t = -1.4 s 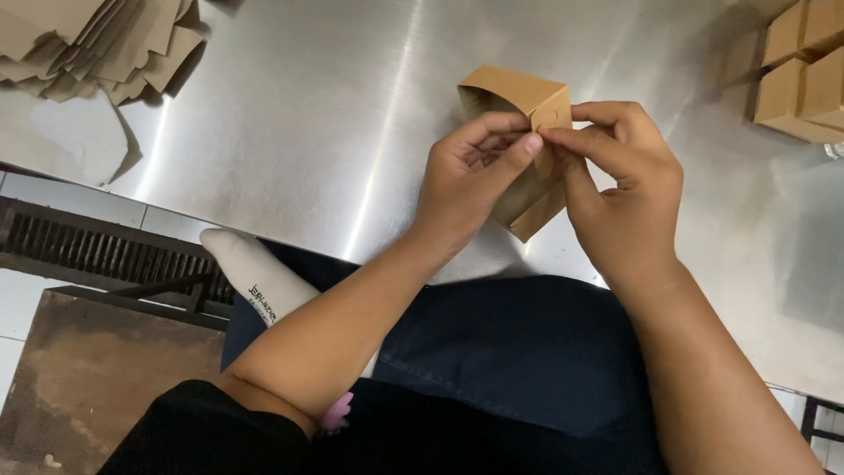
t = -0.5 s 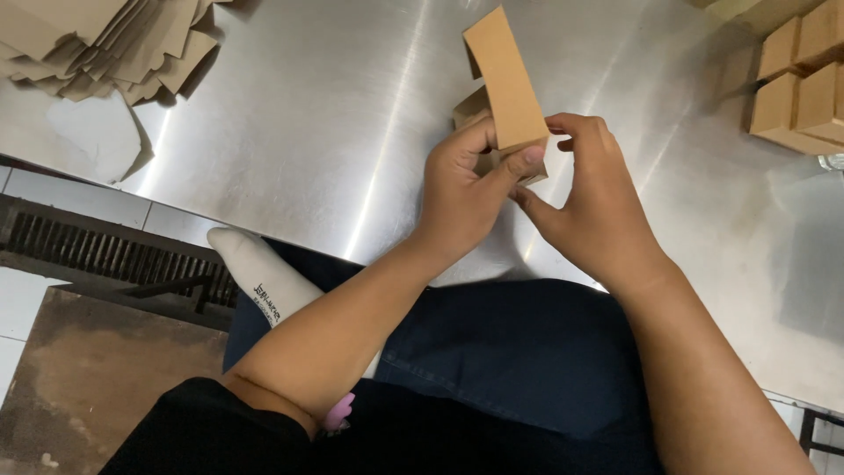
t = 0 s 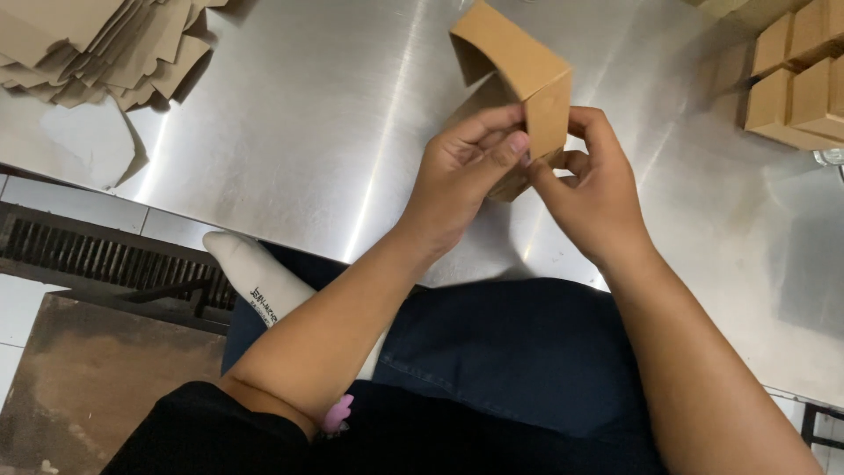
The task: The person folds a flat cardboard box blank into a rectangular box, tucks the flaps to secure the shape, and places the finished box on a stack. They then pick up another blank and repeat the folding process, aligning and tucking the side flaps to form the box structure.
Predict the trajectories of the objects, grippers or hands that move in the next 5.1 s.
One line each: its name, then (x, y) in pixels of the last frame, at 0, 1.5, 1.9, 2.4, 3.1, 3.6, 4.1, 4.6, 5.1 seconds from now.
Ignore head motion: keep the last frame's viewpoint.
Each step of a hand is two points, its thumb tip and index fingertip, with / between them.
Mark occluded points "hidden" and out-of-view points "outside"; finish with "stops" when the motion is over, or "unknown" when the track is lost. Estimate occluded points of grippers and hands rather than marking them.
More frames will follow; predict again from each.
brown cardboard box: (525, 103) (529, 85) (527, 94) (527, 93) (527, 99) (534, 104) (540, 122) (559, 100) (561, 105)
left hand: (525, 139)/(535, 112) (496, 118)/(495, 88) (497, 119)/(484, 54) (488, 115)/(498, 75) (491, 128)/(504, 80) (498, 134)/(514, 88) (471, 90)/(521, 77) (493, 118)/(481, 42) (492, 111)/(483, 60)
right hand: (534, 165)/(545, 113) (560, 180)/(625, 40) (513, 170)/(617, 48) (501, 177)/(585, 57) (506, 174)/(562, 79) (525, 155)/(529, 167) (573, 151)/(651, 49) (616, 138)/(635, 63) (613, 134)/(640, 78)

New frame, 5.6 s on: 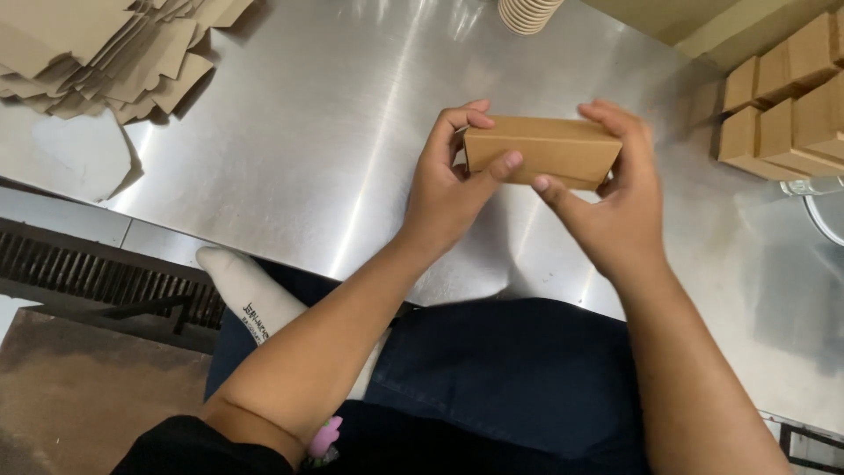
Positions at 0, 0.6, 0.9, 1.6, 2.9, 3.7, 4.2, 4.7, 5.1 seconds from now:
brown cardboard box: (541, 150) (537, 175) (665, 85) (691, 80) (698, 78) stops
flat cardboard box blank: hidden hidden hidden hidden outside outside outside outside (516, 222)
left hand: (517, 159)/(492, 129) (524, 233)/(526, 153) (514, 219)/(511, 155) (513, 222)/(513, 159) (445, 124)/(450, 108) (475, 164)/(451, 111) (146, 29)/outside (95, 30)/(118, 54) (503, 221)/(496, 164)
right hand: (536, 177)/(582, 113) (551, 209)/(543, 177) (665, 124)/(684, 95) (627, 79)/(671, 73) (422, 153)/(438, 167) (460, 158)/(451, 156) (438, 186)/(446, 146) (441, 178)/(448, 144) (551, 113)/(554, 130)

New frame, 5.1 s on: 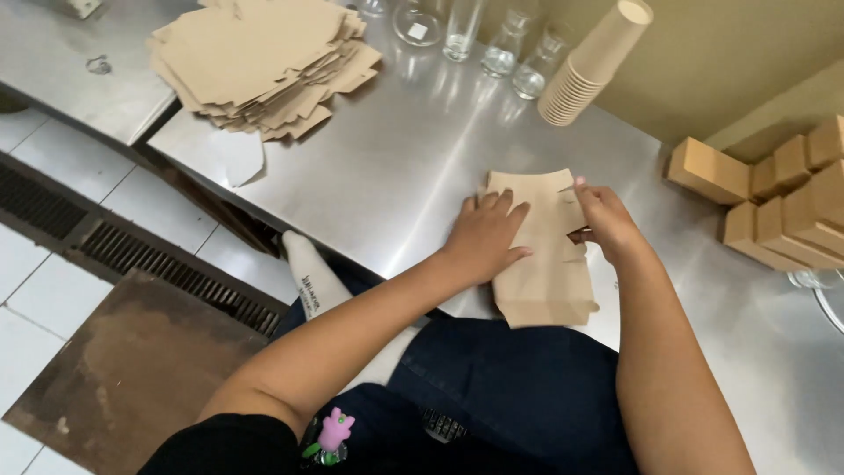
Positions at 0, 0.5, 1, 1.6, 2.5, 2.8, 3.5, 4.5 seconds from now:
flat cardboard box blank: (538, 248) (577, 249) (561, 234) (567, 250) (536, 237) (532, 231) (521, 230) (558, 197)
left hand: (528, 249)/(527, 205) (550, 197)/(553, 168) (535, 216)/(515, 176) (507, 251)/(549, 256) (533, 263)/(535, 228) (530, 250)/(541, 206) (517, 200)/(525, 173) (535, 161)/(528, 154)
right hand: (575, 175)/(578, 193) (595, 216)/(597, 216) (619, 201)/(626, 200) (643, 261)/(639, 270) (584, 225)/(593, 212) (593, 213)/(583, 206) (579, 205)/(578, 206) (629, 169)/(640, 171)

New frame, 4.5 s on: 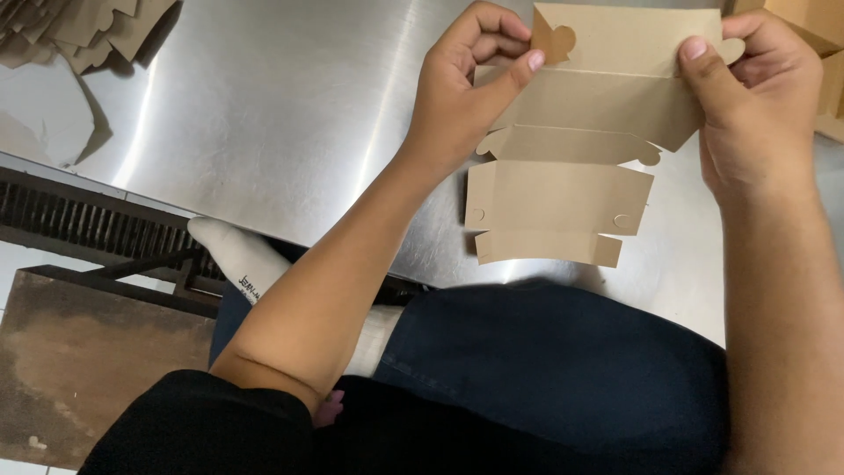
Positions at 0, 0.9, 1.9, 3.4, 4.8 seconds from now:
flat cardboard box blank: (580, 132) (561, 192) (557, 191) (557, 199) (551, 199)
left hand: (538, 57)/(524, 43) (574, 116)/(587, 115) (567, 112)/(570, 115) (560, 115)/(568, 117) (560, 111)/(570, 105)
right hand: (693, 39)/(710, 39) (584, 98)/(598, 106) (585, 79)/(583, 108) (594, 108)/(584, 115) (578, 99)/(578, 103)

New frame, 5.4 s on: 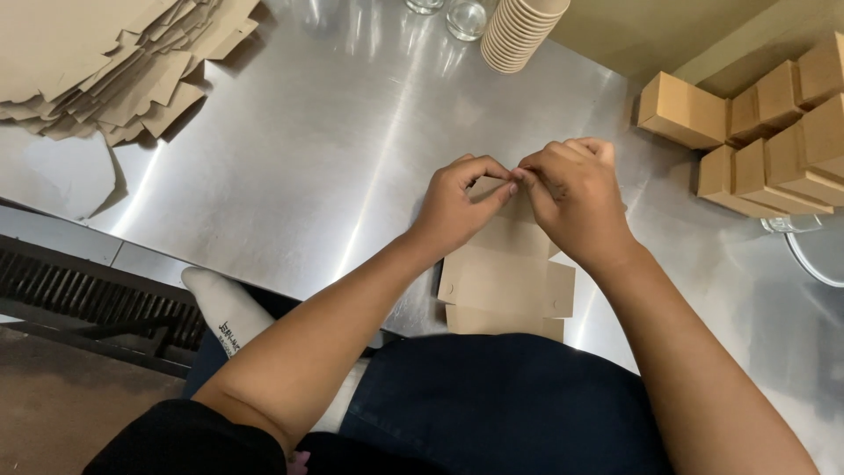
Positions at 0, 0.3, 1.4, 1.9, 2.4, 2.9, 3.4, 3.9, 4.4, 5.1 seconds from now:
flat cardboard box blank: (504, 256) (504, 255) (506, 256) (508, 254) (508, 257) (511, 254) (510, 254) (510, 256) (510, 256) (524, 208)
left hand: (511, 187)/(513, 184) (509, 185)/(512, 183) (512, 188)/(518, 189) (509, 196)/(514, 195) (518, 198)/(515, 205) (516, 189)/(511, 198) (511, 194)/(507, 203) (518, 193)/(505, 205) (515, 199)/(508, 207) (490, 157)/(493, 150)
right hand: (521, 171)/(521, 173) (521, 168)/(518, 172) (522, 181)/(526, 190) (529, 169)/(528, 185) (530, 167)/(542, 194) (526, 179)/(541, 191) (524, 184)/(528, 183) (533, 173)/(537, 196) (533, 167)/(535, 181) (589, 155)/(602, 140)

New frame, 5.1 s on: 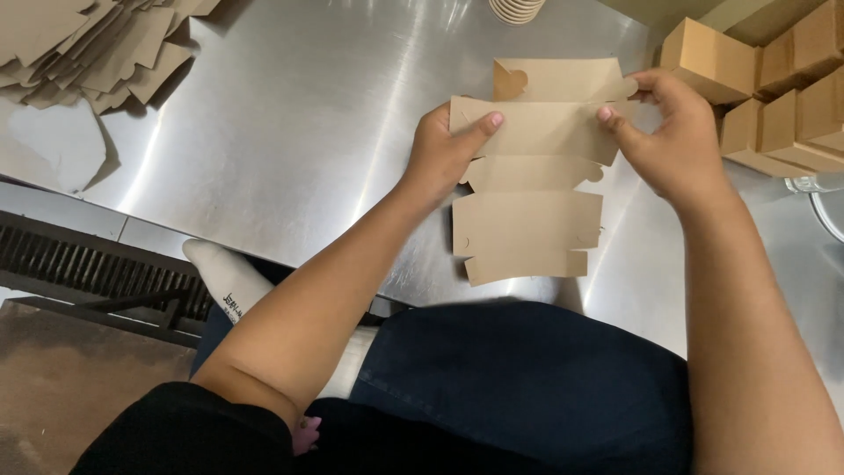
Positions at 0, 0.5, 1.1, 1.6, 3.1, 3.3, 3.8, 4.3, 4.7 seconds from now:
flat cardboard box blank: (534, 172) (514, 190) (514, 183) (516, 187) (522, 202) (513, 196) (517, 200) (509, 200) (509, 205)
left hand: (498, 116)/(501, 109) (497, 124)/(447, 60) (463, 99)/(456, 75) (480, 101)/(467, 81) (481, 117)/(480, 111) (484, 115)/(486, 111) (486, 130)/(487, 125) (476, 111)/(476, 111) (484, 120)/(483, 119)
right hand: (605, 112)/(620, 95) (580, 119)/(594, 130) (588, 118)/(597, 112) (586, 126)/(599, 118) (597, 107)/(593, 124) (569, 142)/(583, 141) (597, 110)/(587, 141) (569, 141)/(584, 144) (586, 131)/(581, 143)

